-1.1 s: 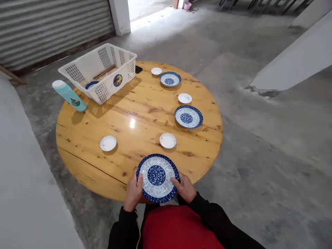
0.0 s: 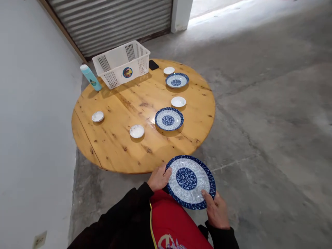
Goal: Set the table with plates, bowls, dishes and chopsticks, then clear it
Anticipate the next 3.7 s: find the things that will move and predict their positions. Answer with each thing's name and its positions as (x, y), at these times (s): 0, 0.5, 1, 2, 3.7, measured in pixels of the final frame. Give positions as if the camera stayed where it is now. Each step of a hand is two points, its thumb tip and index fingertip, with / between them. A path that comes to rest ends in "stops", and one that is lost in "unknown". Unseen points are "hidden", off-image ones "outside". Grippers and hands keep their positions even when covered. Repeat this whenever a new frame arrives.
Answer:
blue and white patterned plate: (189, 181) (184, 137) (175, 122) (173, 122) hidden
left hand: (170, 167)/(172, 171) (167, 136)/(166, 141) (160, 123)/(162, 126) (159, 124)/(158, 125) unknown
right hand: (202, 189)/(200, 185) (197, 137)/(196, 140) (187, 119)/(191, 124) (183, 121)/(184, 116) unknown

